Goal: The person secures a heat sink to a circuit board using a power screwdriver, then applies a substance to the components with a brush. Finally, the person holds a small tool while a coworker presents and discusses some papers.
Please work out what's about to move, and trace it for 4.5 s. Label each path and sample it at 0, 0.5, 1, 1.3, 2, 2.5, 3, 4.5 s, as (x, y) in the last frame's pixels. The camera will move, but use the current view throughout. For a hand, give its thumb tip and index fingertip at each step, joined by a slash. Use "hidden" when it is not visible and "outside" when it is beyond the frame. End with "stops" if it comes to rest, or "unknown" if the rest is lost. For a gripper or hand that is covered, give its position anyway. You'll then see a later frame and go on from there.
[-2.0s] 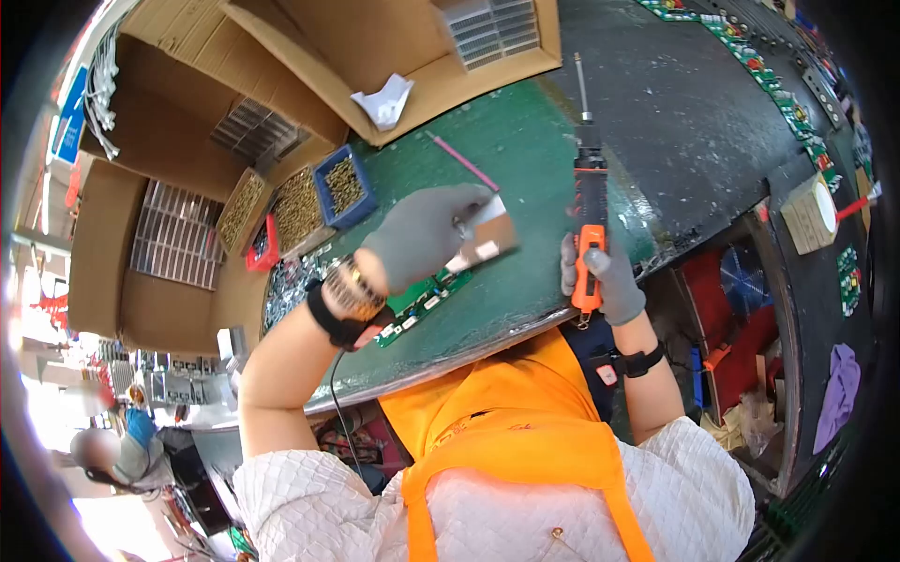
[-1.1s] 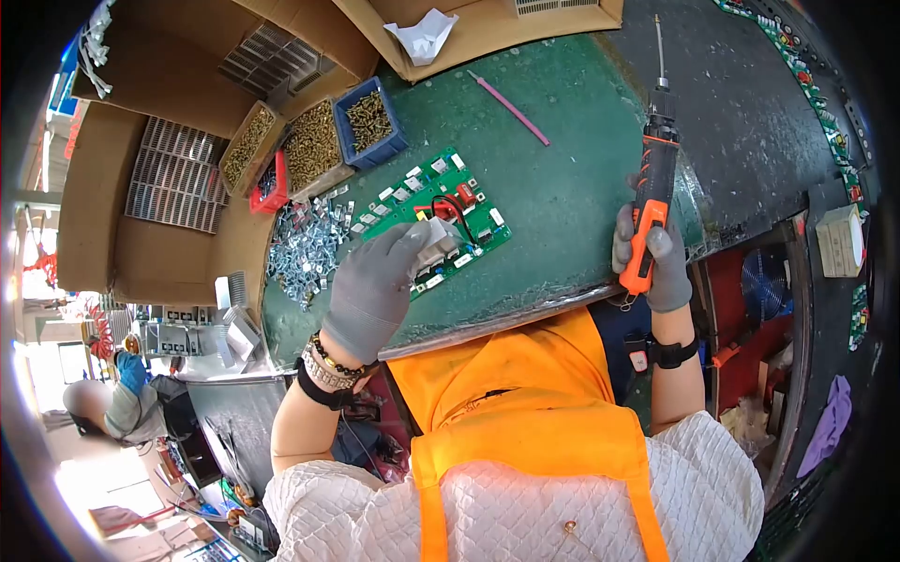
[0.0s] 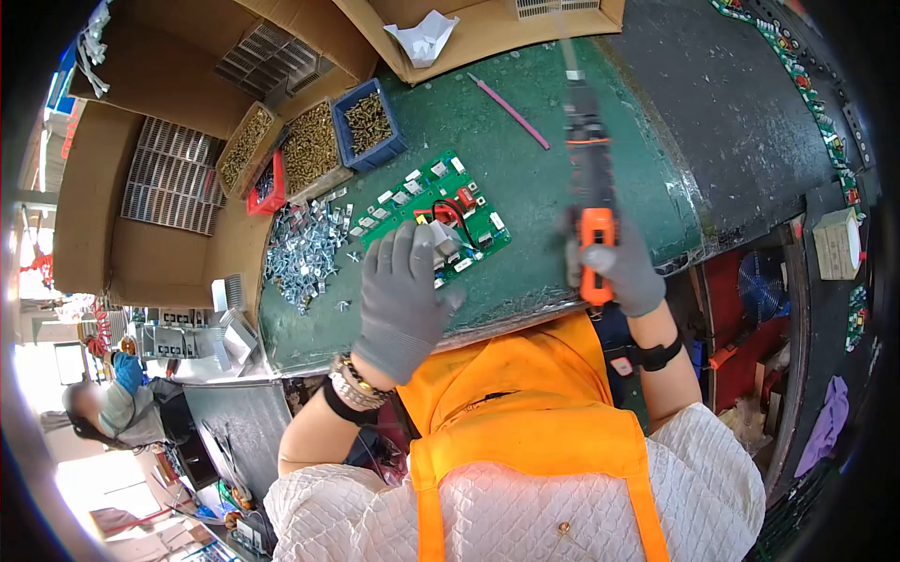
orange and black power screwdriver: (591, 176) (440, 181) (430, 218) (482, 206) (542, 298) (518, 288) (489, 297) (488, 149)
green circuit board: (439, 221) (403, 221) (404, 239) (414, 230) (391, 177) (392, 175) (394, 174) (451, 250)
large aluminium heat sink: (436, 243) (442, 234) (425, 259) (442, 245) (379, 128) (383, 127) (386, 126) (405, 267)
brass screw: (590, 10) (439, 15) (289, 65) (345, 98) (442, 162) (423, 154) (406, 150) hidden
left hand: (447, 289)/(433, 228) (459, 292)/(423, 230) (427, 292)/(390, 255) (433, 264)/(429, 231) (371, 186)/(384, 123) (368, 179)/(379, 116) (366, 179)/(379, 120) (293, 103)/(298, 97)
right hand: (583, 251)/(575, 196) (457, 260)/(457, 216) (445, 325)/(435, 246) (500, 302)/(486, 238) (536, 373)/(544, 303) (513, 362)/(520, 313) (492, 379)/(481, 332) (488, 251)/(498, 158)

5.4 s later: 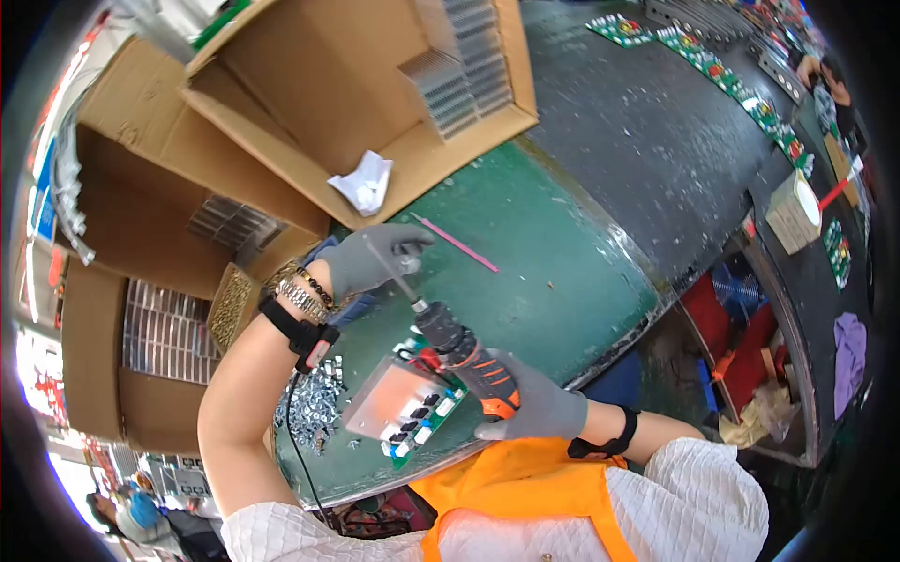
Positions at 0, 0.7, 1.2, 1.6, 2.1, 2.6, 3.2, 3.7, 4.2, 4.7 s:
orange and black power screwdriver: (475, 368) (496, 367) (495, 355) (487, 361) (487, 362) (493, 357) (533, 380) (469, 446) (437, 468) (429, 470)
green circuit board: (426, 407) (426, 407) (426, 407) (426, 407) (426, 407) (443, 385) (397, 360) (382, 342) stops
large aluminium heat sink: (390, 399) (390, 399) (390, 399) (390, 399) (390, 399) (412, 399) (373, 320) (359, 292) stops
brass screw: (550, 284) (497, 244) (445, 208) (421, 234) (428, 235) (419, 215) (418, 180) (350, 378) (341, 389) (337, 386)
left hand: (418, 268)/(430, 244) (553, 288)/(556, 273) (430, 192)/(441, 200) (402, 215)/(419, 233) (415, 221)/(420, 223) (445, 433)/(391, 357) (373, 391)/(348, 301) (354, 366)/(347, 284) (358, 361)/(347, 283) (360, 369)/(356, 291)
right hand: (478, 433)/(475, 353) (490, 431)/(480, 362) (489, 424)/(485, 358) (490, 429)/(482, 365) (491, 427)/(482, 363) (490, 424)/(487, 354) (527, 458)/(512, 398) (486, 504)/(480, 441) (456, 523)/(447, 487) (447, 526)/(437, 490)

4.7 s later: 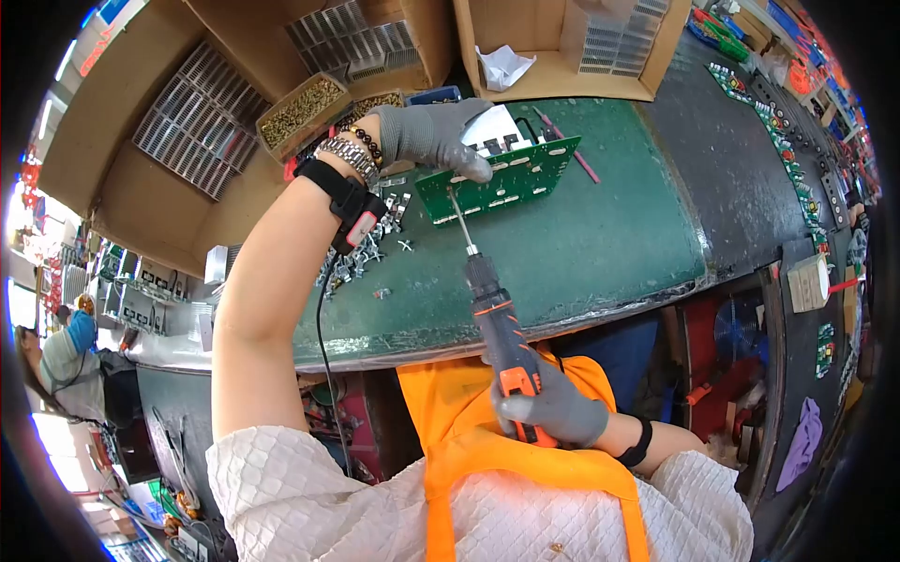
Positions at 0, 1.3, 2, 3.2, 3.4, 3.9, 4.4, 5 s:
orange and black power screwdriver: (501, 330) (588, 165) (575, 174) (591, 182) (591, 176) (599, 185) stops
green circuit board: (499, 178) (486, 223) stops
large aluminium heat sink: (485, 128) (464, 179) stops
brass screw: hidden hidden (450, 43) hidden hidden hidden (546, 35) (541, 29)
left hand: (486, 182)/(493, 124) (376, 132)/(375, 128) (438, 27)/(451, 39) (463, 36)/(463, 55) (459, 38)/(468, 51) (244, 102)/(241, 96) (231, 155)/(220, 152) (249, 144)/(236, 148)
right hand: (502, 408)/(490, 364) (579, 245)/(573, 182) (589, 255)/(579, 174) (603, 253)/(596, 184) (613, 244)/(597, 195) (608, 248)/(605, 198) (600, 257)/(608, 195) (585, 263)/(591, 208)

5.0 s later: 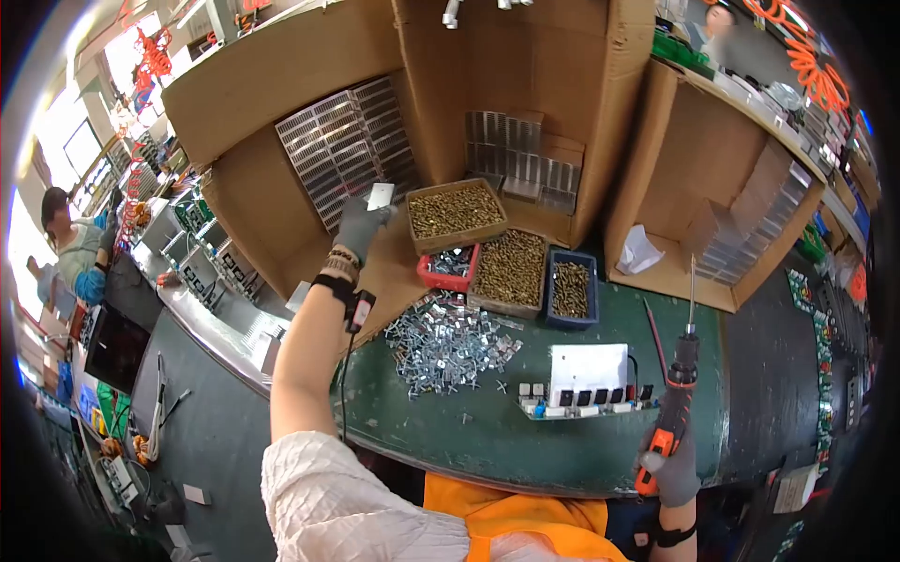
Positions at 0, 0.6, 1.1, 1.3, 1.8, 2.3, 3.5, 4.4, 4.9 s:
orange and black power screwdriver: (675, 407) (673, 406) (670, 414) (673, 411) (672, 407) (675, 435) (631, 501) (632, 501) (681, 417)
green circuit board: (589, 407) (589, 407) (589, 407) (589, 407) (589, 407) (584, 394) (575, 388) (574, 386) (576, 399)
narrow aluminium heat sink: (380, 197) (673, 319) (653, 378) (650, 378) (643, 381) (649, 368) (651, 362) (649, 362) (652, 369)
brass screw: (693, 259) (711, 257) (710, 263) (716, 265) (718, 262) (726, 294) (636, 391) (644, 389) hidden
left hand: (396, 213)/(377, 204) (672, 315)/(684, 282) (665, 356)/(658, 343) (660, 359)/(653, 356) (651, 367)/(647, 361) (635, 404)/(646, 343) (635, 401)/(645, 347) (636, 397)/(641, 348) (635, 397)/(659, 327)
right hand: (641, 460)/(662, 417) (636, 458)/(655, 412) (635, 466)/(651, 419) (640, 462)/(656, 406) (638, 460)/(657, 402) (637, 482)/(654, 439) (619, 552)/(615, 510) (623, 551)/(607, 515) (644, 478)/(669, 412)

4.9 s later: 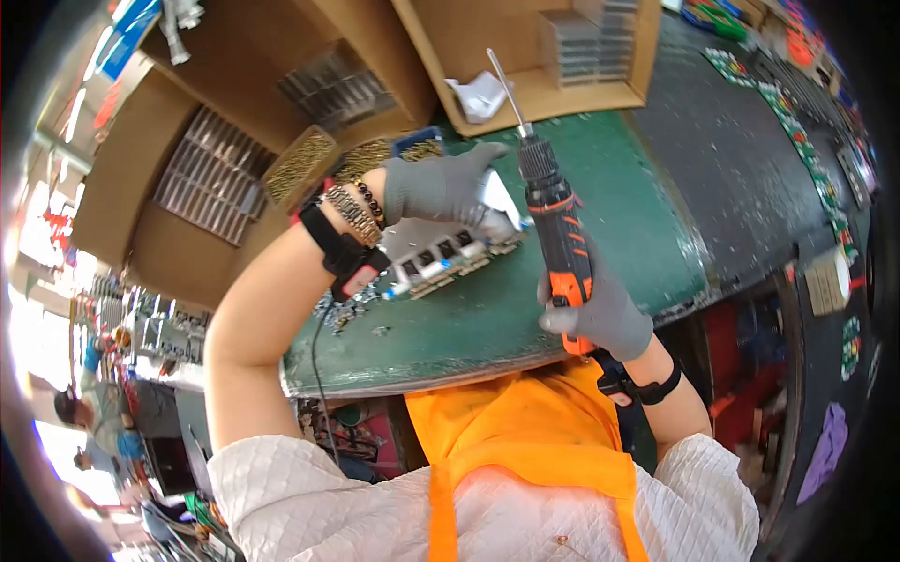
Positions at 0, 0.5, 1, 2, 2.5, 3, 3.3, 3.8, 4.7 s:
orange and black power screwdriver: (562, 236) (549, 200) (518, 208) (522, 196) (533, 198) (510, 202) (586, 293) (562, 345) (556, 358)
green circuit board: (454, 267) (461, 258) (461, 258) (461, 258) (461, 258) (448, 265) (456, 254) (447, 247) (447, 252)
large aluminium heat sink: (425, 239) (422, 228) (422, 228) (422, 228) (422, 228) (418, 235) (412, 230) (404, 219) (408, 228)
narrow aluminium heat sink: (498, 198) (474, 193) (474, 193) (474, 193) (474, 193) (470, 195) (478, 187) (469, 177) (478, 184)
brass screw: hidden hidden hidden hidden hidden (392, 77) (504, 101) (484, 225) (488, 228)
left hand: (497, 237)/(500, 152) (371, 198)/(367, 197) (375, 155)/(373, 143) (389, 75)/(396, 88) (384, 91)/(387, 93) (461, 242)/(456, 169) (462, 246)/(478, 169) (479, 219)/(481, 185) (478, 223)/(478, 150)
right hand: (542, 328)/(550, 236) (544, 270)/(556, 213) (531, 259)/(526, 247) (545, 257)/(530, 215) (547, 249)/(543, 199) (516, 282)/(522, 204) (568, 375)/(581, 284) (556, 410)/(569, 341) (564, 432)/(549, 387)

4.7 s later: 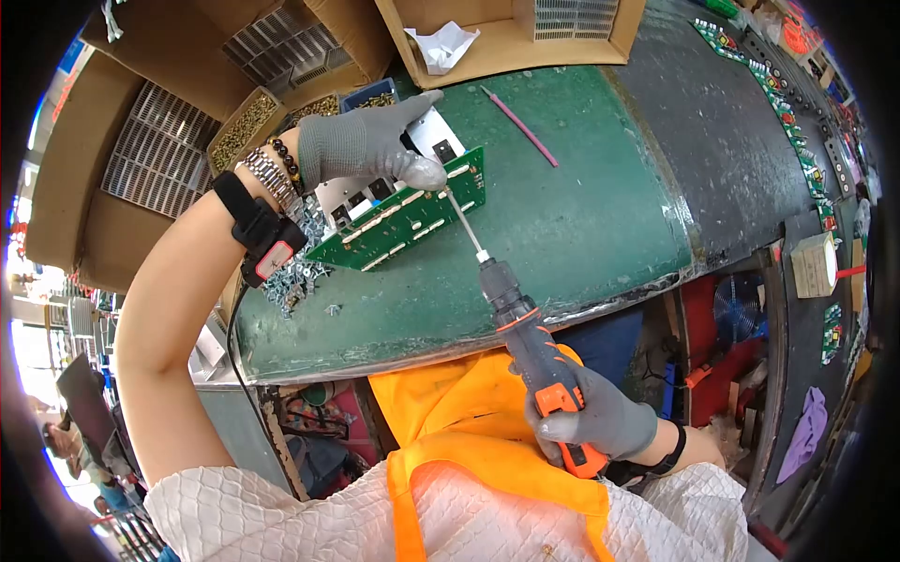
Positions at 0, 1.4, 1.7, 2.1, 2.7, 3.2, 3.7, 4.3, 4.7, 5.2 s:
orange and black power screwdriver: (530, 347) (530, 356) (525, 358) (537, 356) (637, 227) (615, 208) (583, 184) stops
green circuit board: (401, 218) (409, 225) (407, 224) (415, 233) (439, 316) (434, 286) (417, 273) (417, 264) (422, 304) (432, 306)
large aluminium heat sink: (353, 192) (379, 199) (380, 197) (398, 185) (428, 260) (406, 238) (410, 215) (393, 213) (406, 238) (416, 237)
narrow aluminium heat sink: (435, 138) (448, 155) (449, 155) (445, 154) (485, 246) (460, 223) (457, 205) (460, 190) (462, 197) (470, 192)
thin pink brush: (522, 128) (522, 128) (522, 128) (522, 128) (522, 128) hidden hidden (531, 237) (505, 267) (508, 259)
left hand: (434, 184)/(436, 100) (452, 125)/(454, 135) (454, 128)/(455, 123) (404, 250)/(413, 149) (411, 325)/(412, 210) (409, 310)/(346, 204) (408, 298)/(341, 181) (395, 288)/(320, 204) (411, 319)/(327, 225) (422, 316)/(352, 215)
right hand: (541, 431)/(522, 376) (531, 435)/(519, 381) (532, 430)/(516, 369) (538, 431)/(532, 367) (654, 258)/(667, 216) (509, 127)/(498, 101) (577, 128)/(553, 94) (592, 265)/(531, 232) (457, 257)/(476, 278) (440, 255)/(461, 269)

